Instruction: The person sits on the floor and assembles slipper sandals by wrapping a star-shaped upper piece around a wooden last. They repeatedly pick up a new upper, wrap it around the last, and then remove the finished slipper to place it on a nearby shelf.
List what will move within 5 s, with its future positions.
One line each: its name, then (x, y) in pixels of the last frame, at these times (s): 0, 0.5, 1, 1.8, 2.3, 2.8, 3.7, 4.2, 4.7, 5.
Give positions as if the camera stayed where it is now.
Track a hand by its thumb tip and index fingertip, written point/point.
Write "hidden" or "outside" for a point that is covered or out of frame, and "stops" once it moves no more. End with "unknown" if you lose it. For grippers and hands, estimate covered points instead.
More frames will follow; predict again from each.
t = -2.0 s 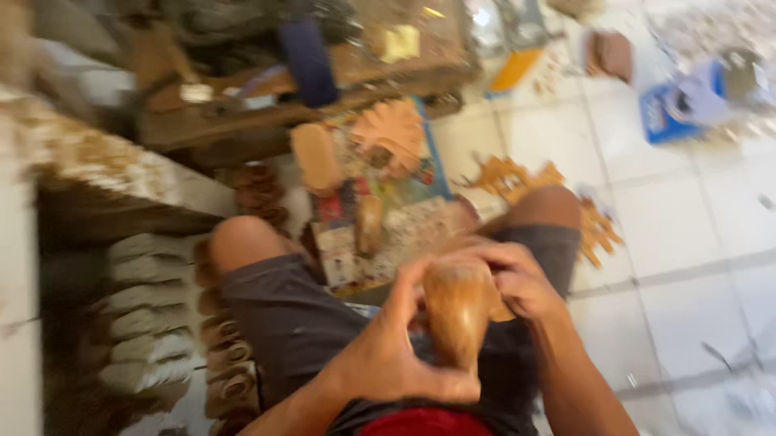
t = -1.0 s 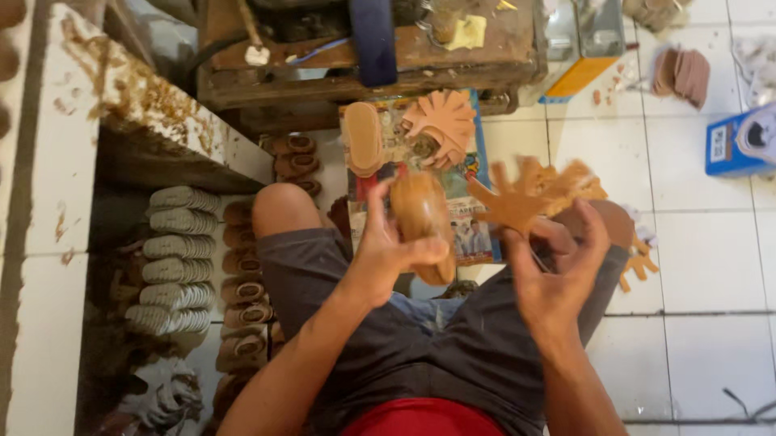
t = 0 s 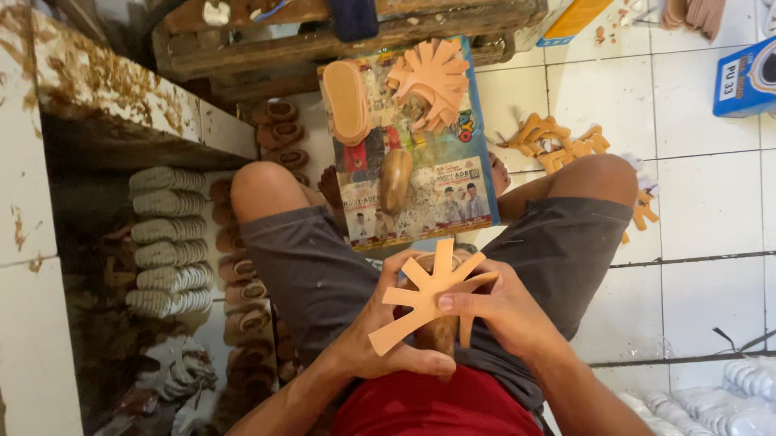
wooden shoe last with insole: (436, 327) (427, 391) (418, 399) (422, 403) (420, 403) (420, 400) (417, 403) (418, 405) (419, 406) (418, 415)
tan star-shaped slipper upper: (433, 297) (423, 357) (415, 364) (422, 358) (419, 359) (418, 356) (414, 358) (414, 360) (414, 365) (410, 373)
left hand: (446, 369)/(425, 254) outside/(428, 328) outside/(417, 328) (410, 374)/(408, 340) (407, 381)/(405, 346) (410, 378)/(405, 344) (408, 381)/(402, 347) (407, 384)/(402, 347) (408, 388)/(403, 349) (403, 398)/(398, 357)
right hand: (444, 300)/(436, 276) (432, 367)/(420, 336) (422, 374)/(417, 355) (429, 375)/(425, 363) (425, 379)/(419, 362) (425, 375)/(416, 344) (422, 374)/(408, 350) (424, 376)/(413, 350) (423, 379)/(406, 350) (425, 390)/(406, 330)

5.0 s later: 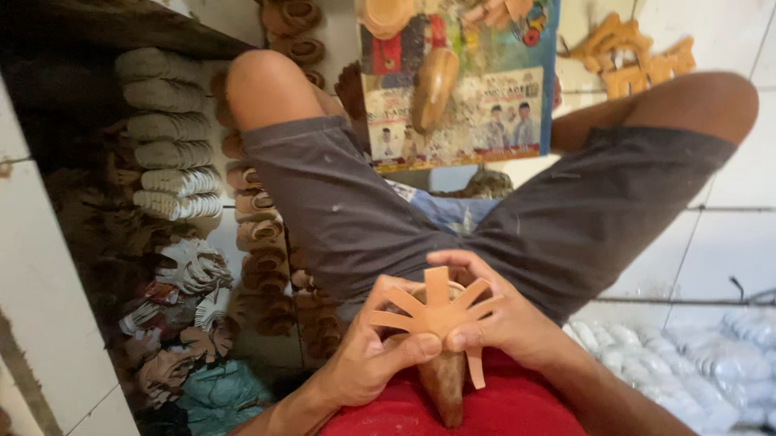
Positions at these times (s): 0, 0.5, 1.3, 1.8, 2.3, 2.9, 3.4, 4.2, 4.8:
wooden shoe last with insole: (441, 360) (426, 366) (404, 365) (397, 373) (389, 390) (446, 376) (474, 368) (444, 336) (433, 345)
tan star-shaped slipper upper: (436, 317) (410, 331) (396, 327) (385, 337) (372, 359) (446, 326) (505, 336) (448, 300) (438, 309)
left hand: (428, 343)/(424, 299) (400, 351)/(391, 302) (379, 344)/(371, 295) (364, 354)/(358, 302) (362, 377)/(353, 314) (442, 360)/(444, 301) (473, 346)/(459, 329) (410, 294)/(422, 287) (400, 313)/(406, 304)
right hand: (452, 339)/(434, 271) (454, 331)/(445, 328) (460, 325)/(448, 335) (440, 331)/(429, 335) (423, 358)/(359, 272) (453, 345)/(441, 303) (533, 349)/(506, 300) (476, 300)/(449, 260) (447, 323)/(438, 290)

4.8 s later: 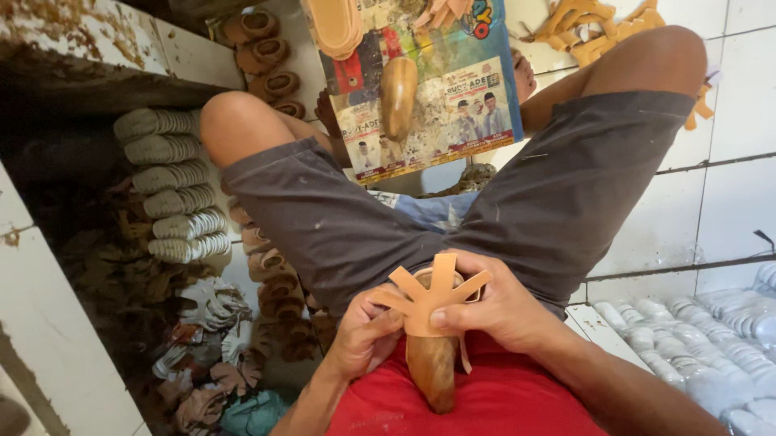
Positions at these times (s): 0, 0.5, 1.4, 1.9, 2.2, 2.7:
wooden shoe last with insole: (432, 342) (436, 348) (427, 340) (473, 354) (476, 364) (485, 398)
tan star-shaped slipper upper: (432, 306) (434, 313) (426, 304) (497, 320) (499, 343) hidden
left hand: (397, 316)/(403, 306) (398, 321)/(408, 312) (396, 309)/(418, 290) (449, 308)/(456, 312) (451, 322)/(460, 324) (460, 406)/(513, 374)
right hand: (437, 318)/(427, 287) (436, 324)/(434, 300) (441, 318)/(435, 291) (523, 331)/(496, 285) (524, 358)/(504, 310) (540, 430)/(516, 407)

